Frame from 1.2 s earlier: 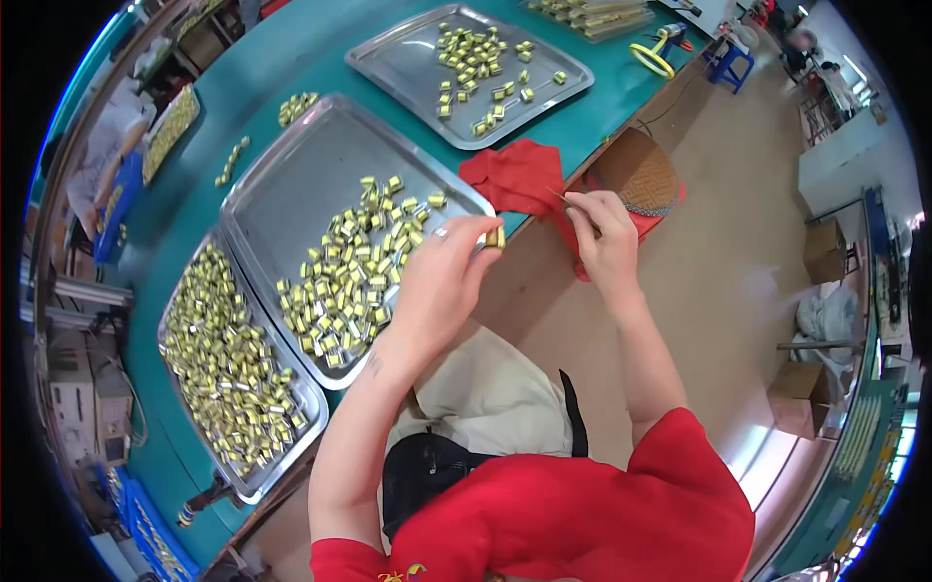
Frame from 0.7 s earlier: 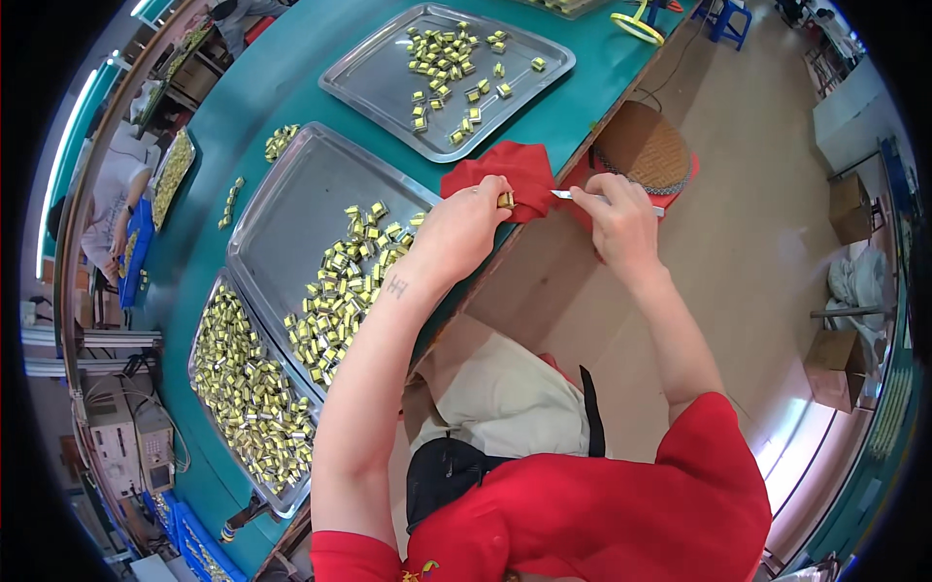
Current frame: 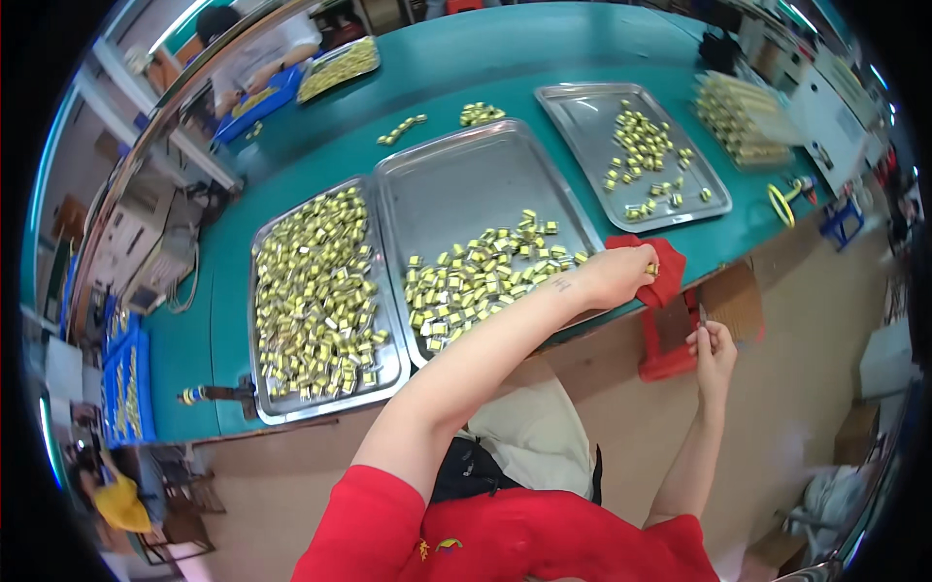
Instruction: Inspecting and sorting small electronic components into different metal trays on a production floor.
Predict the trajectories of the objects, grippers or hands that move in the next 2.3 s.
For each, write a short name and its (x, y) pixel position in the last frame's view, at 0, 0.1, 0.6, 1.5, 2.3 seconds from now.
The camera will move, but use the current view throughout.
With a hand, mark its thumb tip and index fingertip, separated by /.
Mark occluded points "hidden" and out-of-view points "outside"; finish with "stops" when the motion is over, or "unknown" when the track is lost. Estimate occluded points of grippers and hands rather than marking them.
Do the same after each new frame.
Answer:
small yellow transformer component: (651, 269) (651, 260) (632, 274) (585, 306) (489, 402)
small metal craft knife: (703, 324) (701, 316) (692, 318) (667, 323) (530, 399)
left hand: (649, 281)/(647, 268) (649, 272)/(648, 259) (636, 292)/(639, 281) (578, 322)/(586, 291) (479, 413)/(484, 387)
right hand: (699, 329)/(697, 322) (698, 324)/(696, 315) (685, 289)/(673, 266) (661, 325)/(659, 314) (493, 413)/(528, 404)

